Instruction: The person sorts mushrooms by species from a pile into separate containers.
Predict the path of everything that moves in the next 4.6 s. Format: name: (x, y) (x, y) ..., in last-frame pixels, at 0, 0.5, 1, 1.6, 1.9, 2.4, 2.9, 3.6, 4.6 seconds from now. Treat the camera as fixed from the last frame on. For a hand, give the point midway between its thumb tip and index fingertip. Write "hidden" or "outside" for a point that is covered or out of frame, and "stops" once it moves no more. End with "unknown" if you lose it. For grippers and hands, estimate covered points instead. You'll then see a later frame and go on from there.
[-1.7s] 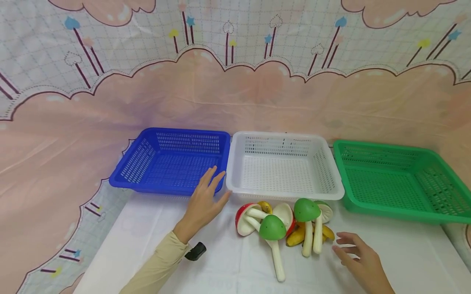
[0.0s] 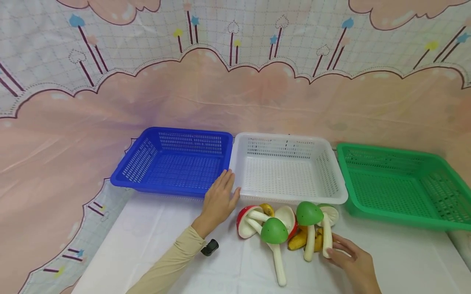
green-capped mushroom with slim white stem: (327, 228) (336, 230) (348, 232) (358, 227) (366, 221) (376, 211) (380, 201) (378, 187) (370, 175)
right hand: (323, 241) (331, 245) (342, 252) (355, 248) (365, 243) (375, 230) (379, 218) (377, 203) (367, 185)

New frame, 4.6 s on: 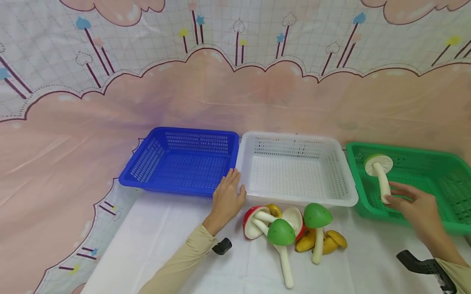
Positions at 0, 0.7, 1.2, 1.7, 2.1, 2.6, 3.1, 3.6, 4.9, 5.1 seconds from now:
green-capped mushroom with slim white stem: (382, 176) (369, 179) (366, 182) stops
right hand: (379, 187) (369, 188) (368, 193) (368, 194) (367, 192) (368, 192) (368, 198) (365, 208) (340, 229) (334, 231)

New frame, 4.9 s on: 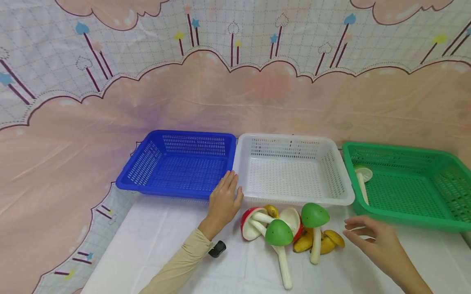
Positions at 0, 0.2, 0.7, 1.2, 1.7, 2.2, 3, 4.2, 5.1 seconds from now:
green-capped mushroom with curved white stem: (316, 229) (316, 229) (316, 229) (317, 229) (317, 229) (320, 229) (336, 220) (361, 201) (379, 188)
right hand: (337, 226) (331, 228) (320, 234) (313, 239) (310, 241) (312, 240) (327, 231) (355, 213) (375, 199)

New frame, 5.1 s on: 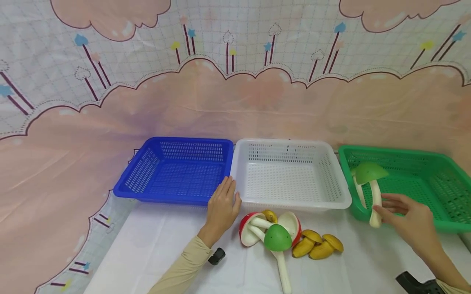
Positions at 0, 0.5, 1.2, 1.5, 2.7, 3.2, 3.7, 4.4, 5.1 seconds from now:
green-capped mushroom with curved white stem: (375, 189) (382, 182) (388, 177) (390, 179) (385, 185) (382, 188) (380, 191) stops
right hand: (371, 200) (379, 193) (385, 186) (387, 187) (385, 192) unknown

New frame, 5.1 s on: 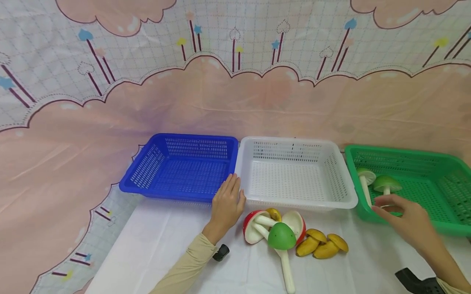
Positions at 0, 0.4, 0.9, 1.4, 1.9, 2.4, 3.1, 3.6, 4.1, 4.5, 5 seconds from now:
green-capped mushroom with long white stem: (284, 254) (284, 254) (284, 254) (284, 254) (284, 254) (284, 254) (287, 252) (299, 245) (317, 229) (331, 215) (350, 204)
right hand: (366, 205) (350, 217) (328, 226) (310, 243) (294, 262) (284, 272) (286, 270) (298, 264) (316, 245) (329, 232) (348, 221)

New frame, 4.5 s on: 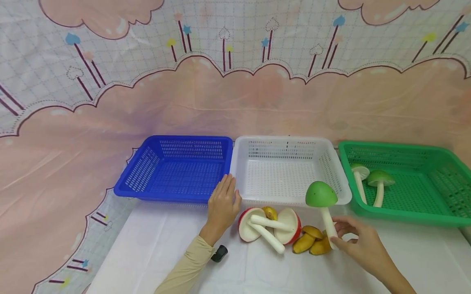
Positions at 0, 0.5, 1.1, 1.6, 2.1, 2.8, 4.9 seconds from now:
green-capped mushroom with long white stem: (325, 212) (344, 200) (365, 188) (378, 182) (394, 177) (408, 175) (402, 190)
right hand: (324, 229) (342, 217) (364, 205) (376, 197) (392, 191) (410, 189) unknown

